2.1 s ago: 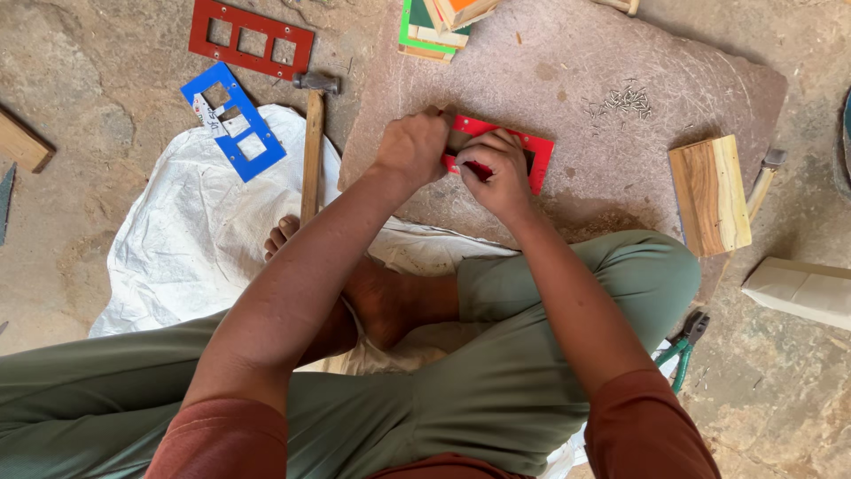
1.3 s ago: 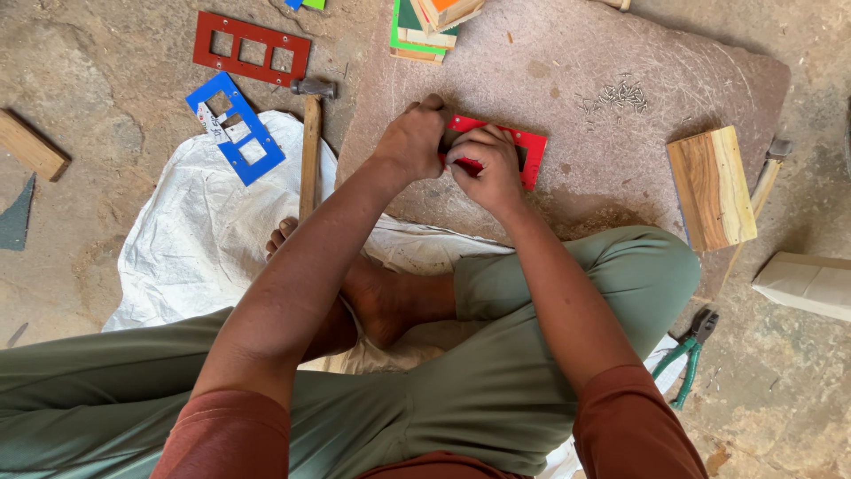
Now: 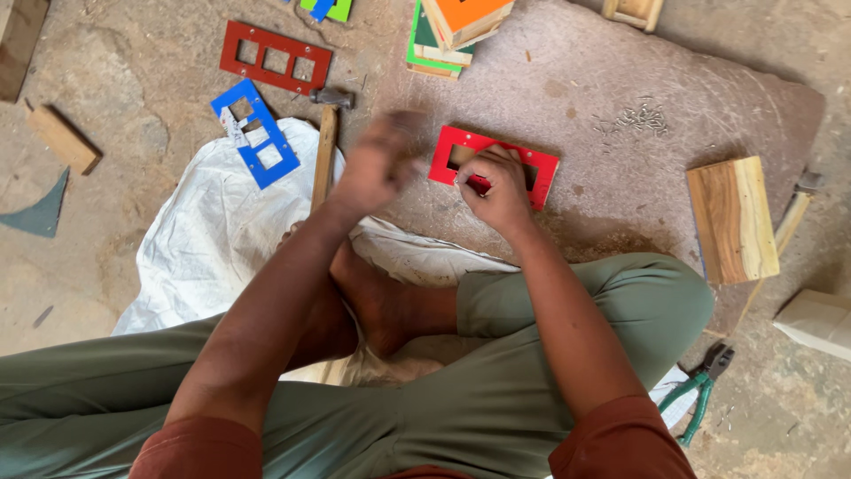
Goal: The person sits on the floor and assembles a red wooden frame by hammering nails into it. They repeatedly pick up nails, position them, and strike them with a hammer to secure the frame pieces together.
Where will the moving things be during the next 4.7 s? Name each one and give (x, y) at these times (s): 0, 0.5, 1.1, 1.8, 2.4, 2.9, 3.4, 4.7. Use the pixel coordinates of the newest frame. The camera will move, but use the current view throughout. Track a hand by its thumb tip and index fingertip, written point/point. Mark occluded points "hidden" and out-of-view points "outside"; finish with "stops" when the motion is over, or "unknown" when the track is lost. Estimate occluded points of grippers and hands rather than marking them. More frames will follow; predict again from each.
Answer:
wooden-handled ball-peen hammer: (323, 166) (317, 161) (423, 221) (426, 216) (423, 213) (420, 210) (397, 197) (381, 181)
left hand: (416, 165)/(419, 120) (328, 179)/(318, 166) (414, 258)/(411, 230) (404, 258)/(423, 212) (407, 252)/(422, 212) (400, 253)/(419, 207) (381, 244)/(390, 196) (424, 166)/(443, 107)
right hand: (462, 184)/(466, 182) (462, 182)/(464, 182) (467, 183)/(479, 176) (468, 184)/(480, 162) (464, 181)/(478, 163) (465, 181)/(477, 164) (467, 180)/(478, 166) (537, 206)/(564, 142)

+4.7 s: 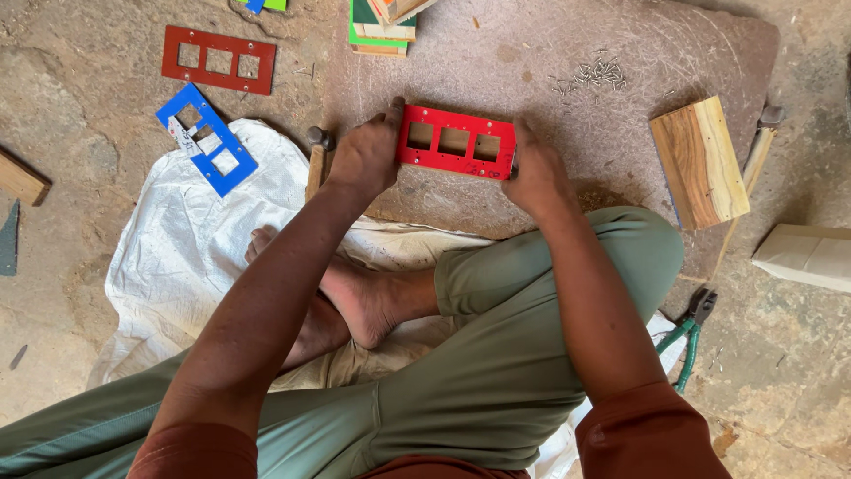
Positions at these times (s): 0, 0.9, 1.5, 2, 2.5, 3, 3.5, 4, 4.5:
red wooden frame with three openings: (456, 142) (458, 147) (457, 143) (453, 144) (459, 144) (475, 135) stops
left hand: (385, 158)/(394, 95) (389, 160)/(395, 104) (414, 168)/(426, 154) (387, 170)/(385, 119) (400, 160)/(409, 97) (412, 146)/(424, 88) (408, 140)/(423, 86) stops
right hand: (505, 183)/(522, 115) (503, 184)/(518, 124) (483, 188)/(506, 115) (488, 189)/(506, 115) (507, 182)/(511, 117) (517, 181)/(534, 103) (516, 182)/(532, 105) (517, 182)/(533, 106) (501, 174)/(544, 94)

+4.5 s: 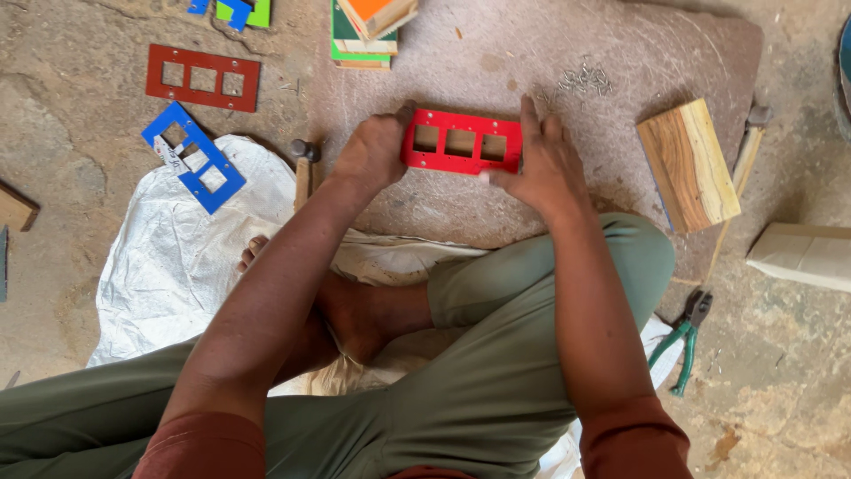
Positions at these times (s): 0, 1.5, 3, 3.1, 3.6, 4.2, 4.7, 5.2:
wooden-handled ball-peen hammer: (302, 190) (302, 190) (302, 190) (302, 190) (285, 218) (311, 182) (347, 178) (355, 172)
left hand: (398, 150)/(409, 101) (399, 154)/(411, 103) (400, 148)/(370, 114) (405, 148)/(383, 117) (327, 179)/(281, 150) (339, 202)/(313, 162) (374, 209)/(351, 168) (380, 203)/(364, 165)
right hand: (492, 183)/(531, 104) (455, 96)/(455, 96) (464, 88)/(465, 87) stops

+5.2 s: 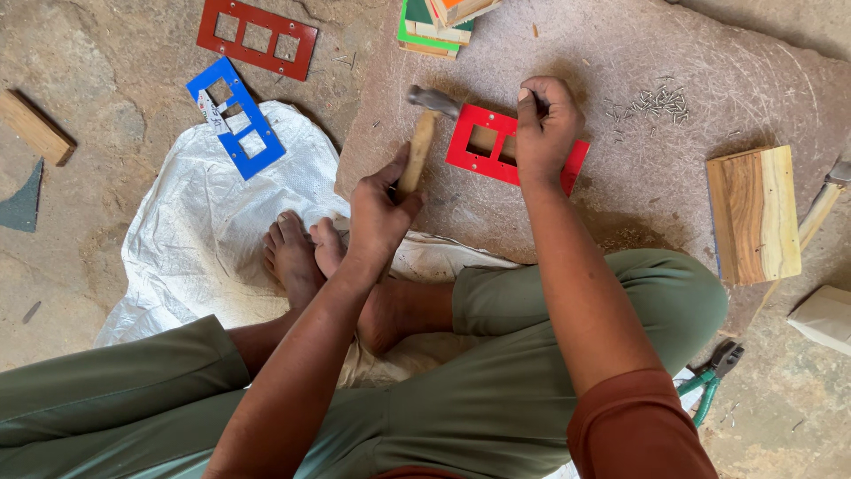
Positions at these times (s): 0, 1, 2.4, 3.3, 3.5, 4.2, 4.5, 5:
wooden-handled ball-peen hammer: (410, 174) (406, 175) (396, 151) (628, 109) (625, 98) (399, 174) (412, 173) (410, 173)
left hand: (421, 199)/(410, 156) (417, 193)/(407, 152) (395, 183)/(385, 130) (606, 122)/(613, 119) (579, 114)/(657, 82) (412, 194)/(390, 150) (422, 193)/(404, 149) (420, 196)/(404, 153)

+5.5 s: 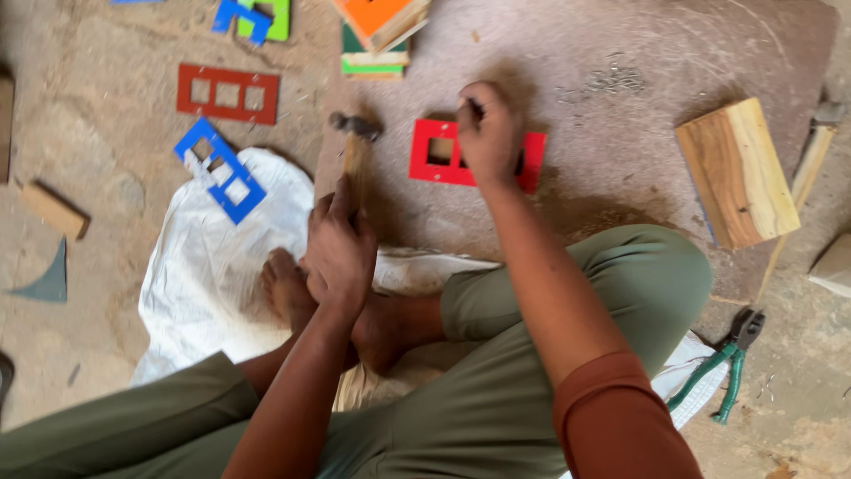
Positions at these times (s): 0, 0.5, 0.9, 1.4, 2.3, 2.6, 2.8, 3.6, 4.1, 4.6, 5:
red wooden frame with three openings: (476, 156) (487, 149) (483, 152) (481, 158) (466, 168) (465, 170) (465, 171) (470, 165) stops
wooden-handled ball-peen hammer: (350, 193) (366, 218) stops
small metal nail: hidden hidden hidden hidden (435, 120) (444, 123) (441, 127) (437, 140) (436, 140) (437, 133) (438, 132)
left hand: (359, 211)/(345, 174) (545, 76)/(545, 73) (548, 89)/(550, 81) (557, 90)/(549, 83) (429, 117)/(421, 92) (430, 164)/(417, 105) (414, 199)/(410, 128) (411, 181)/(412, 153) (412, 187)/(414, 140) (417, 182)/(415, 141) (383, 196)/(342, 140)
right hand: (465, 101)/(467, 95) (472, 100)/(475, 91) (465, 104)/(470, 96) (466, 103)/(471, 91) (439, 126)/(438, 111) (447, 122)/(444, 110) (444, 127)/(441, 119) (443, 141)/(437, 132) (443, 139)/(435, 133) (445, 135)/(448, 121) (444, 134)/(450, 128)

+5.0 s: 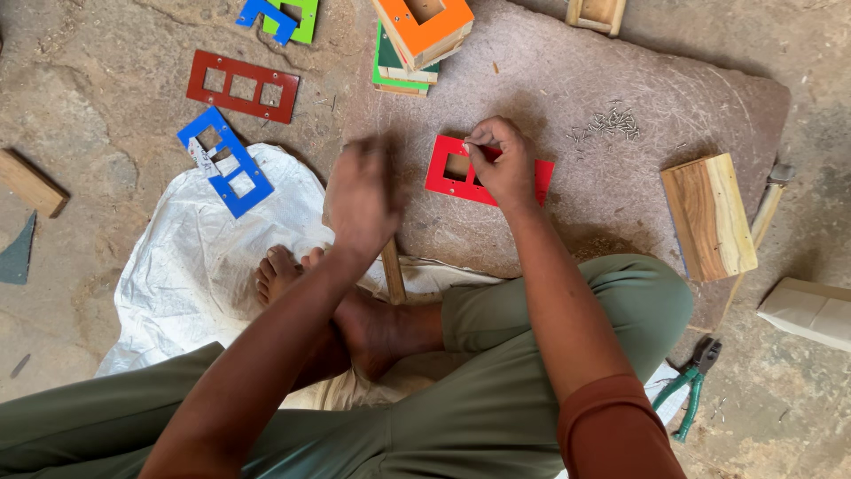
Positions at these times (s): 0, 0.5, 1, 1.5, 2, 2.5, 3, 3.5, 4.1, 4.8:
wooden-handled ball-peen hammer: (386, 239) (376, 226) (433, 178) (432, 185) (428, 178) (432, 181) (431, 169) (432, 183) (383, 194) (385, 190)
left hand: (407, 198)/(377, 139) (389, 232)/(378, 207) (420, 210)/(434, 161) (418, 215)/(435, 167) (416, 213)/(431, 164) (417, 213)/(433, 162) (415, 209)/(431, 158) (415, 211)/(432, 162) (380, 212)/(379, 167) (431, 155)/(440, 147)

